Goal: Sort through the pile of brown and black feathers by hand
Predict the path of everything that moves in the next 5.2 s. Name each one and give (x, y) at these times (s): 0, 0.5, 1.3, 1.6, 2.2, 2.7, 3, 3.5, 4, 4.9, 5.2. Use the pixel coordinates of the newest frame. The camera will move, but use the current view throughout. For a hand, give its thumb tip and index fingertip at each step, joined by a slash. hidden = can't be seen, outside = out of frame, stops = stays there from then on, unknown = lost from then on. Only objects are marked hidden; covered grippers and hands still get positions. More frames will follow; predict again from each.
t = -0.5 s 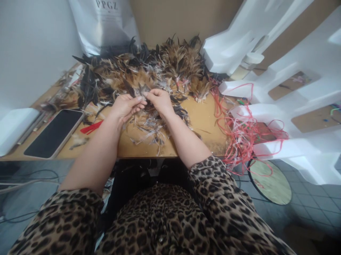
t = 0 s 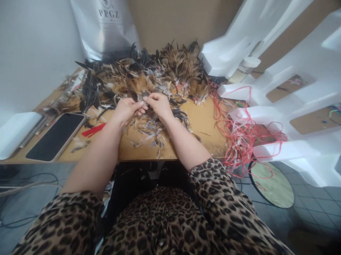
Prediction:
bunch of brown feathers: (141, 87) (141, 87) (144, 88) (146, 88) (138, 85) (128, 82) (128, 84) (127, 84) (135, 87) (139, 84) (140, 85)
left hand: (146, 103)/(145, 105) (148, 104)/(148, 108) (150, 112)/(149, 114) (149, 108)/(149, 109) (143, 100)/(143, 104) (136, 96)/(136, 100) (136, 95)/(136, 99) (135, 97)/(136, 98) (140, 102)/(141, 102) stops
right hand: (143, 96)/(147, 102) (143, 96)/(147, 103) (142, 104)/(145, 105) (143, 101)/(149, 105) (153, 91)/(153, 94) (158, 98)/(157, 99) (147, 104)/(144, 102) (152, 98)/(151, 99) (148, 100)/(145, 101) (145, 97)/(148, 101) (148, 97)/(150, 101)

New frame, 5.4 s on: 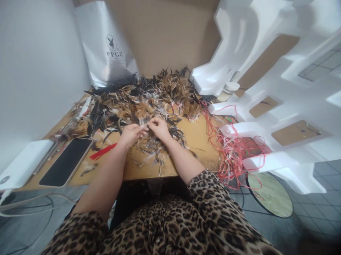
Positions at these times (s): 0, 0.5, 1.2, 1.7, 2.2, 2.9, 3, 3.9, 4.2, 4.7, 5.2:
bunch of brown feathers: (143, 112) (135, 112) (131, 111) (134, 112) (141, 111) (135, 111) (126, 109) (137, 112) (142, 113) (135, 112) (134, 112)
left hand: (146, 126)/(145, 129) (141, 123)/(142, 125) (137, 120)/(138, 123) (140, 122)/(141, 124) (142, 123)/(143, 125) (141, 121)/(142, 123) (133, 117)/(134, 119) (142, 123)/(143, 124) (145, 126)/(144, 128) (142, 123)/(141, 125) (141, 122)/(140, 124)
right hand: (148, 123)/(149, 124) (150, 120)/(152, 123) (155, 131)/(153, 131) (151, 126)/(150, 125) (151, 129)/(150, 130) (151, 126)/(149, 123) (153, 121)/(152, 118) (148, 120)/(150, 123) (147, 122)/(148, 124) (155, 129)/(153, 129) (153, 124)/(154, 125)

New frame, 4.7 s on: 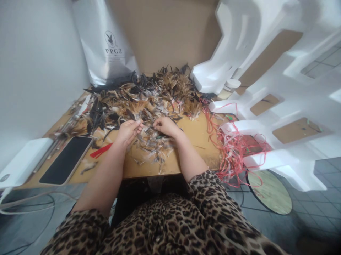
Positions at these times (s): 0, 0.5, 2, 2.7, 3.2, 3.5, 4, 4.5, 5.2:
bunch of brown feathers: (135, 110) (134, 110) (131, 110) (136, 108) (143, 111) (145, 113) (132, 110) (129, 109) (129, 109)
left hand: (142, 121)/(141, 123) (141, 120)/(141, 122) (139, 119)/(137, 122) (142, 120)/(142, 121) (146, 123)/(143, 126) (148, 126)/(147, 130) (141, 120)/(140, 123) (137, 118)/(136, 120) (135, 117)/(135, 119)
right hand: (156, 128)/(153, 127) (153, 122)/(154, 123) (150, 120)/(151, 122) (148, 127)/(148, 129) (149, 125)/(149, 126) (150, 123)/(150, 125) (155, 113)/(157, 116) (148, 127)/(149, 128) (151, 123)/(149, 124)

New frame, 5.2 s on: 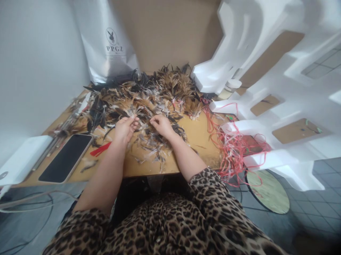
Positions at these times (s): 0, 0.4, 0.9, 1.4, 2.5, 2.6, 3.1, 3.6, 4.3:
right hand: (152, 122)/(150, 123) (150, 117)/(150, 122) (150, 121)/(149, 122) (153, 114)/(155, 116) (143, 123)/(144, 126) (141, 126)/(143, 128) (146, 140)/(143, 134) (149, 121)/(150, 122) (148, 120)/(150, 121)

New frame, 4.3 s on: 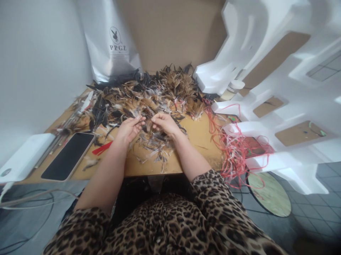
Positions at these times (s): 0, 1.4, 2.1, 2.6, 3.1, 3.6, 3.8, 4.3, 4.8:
bunch of brown feathers: (134, 108) (140, 108) (144, 109) (147, 109) (134, 108) (136, 108) (136, 108) (136, 109) (142, 109)
left hand: (141, 118)/(141, 118) (146, 120)/(147, 121) (148, 122)/(147, 125) (151, 123)/(149, 127) (143, 117)/(142, 119) (143, 119)/(144, 120) (144, 119)/(143, 120) (145, 120)/(145, 121) (148, 123)/(148, 123)
right hand: (150, 119)/(153, 121) (150, 118)/(152, 120) (149, 120)/(150, 121) (149, 119)/(151, 121) (154, 121)/(153, 121) (152, 127)/(152, 128) (155, 124)/(154, 125) (153, 118)/(155, 118) (149, 121)/(149, 120)

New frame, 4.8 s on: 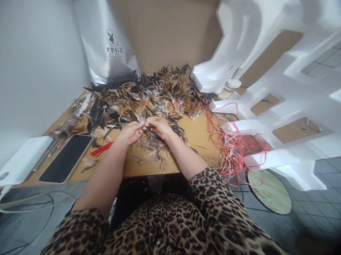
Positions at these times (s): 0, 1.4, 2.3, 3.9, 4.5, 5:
bunch of brown feathers: (139, 110) (141, 109) (130, 108) (139, 109) (137, 107) (131, 108)
left hand: (145, 123)/(146, 123) (146, 123)/(145, 126) (138, 116)/(138, 118) (144, 121)/(141, 123) (144, 121)/(141, 123) (137, 116)/(136, 119)
right hand: (147, 122)/(147, 121) (147, 120)/(148, 122) (149, 133)/(150, 134) (145, 121)/(146, 122) (134, 117)/(134, 119) (150, 120)/(150, 122)

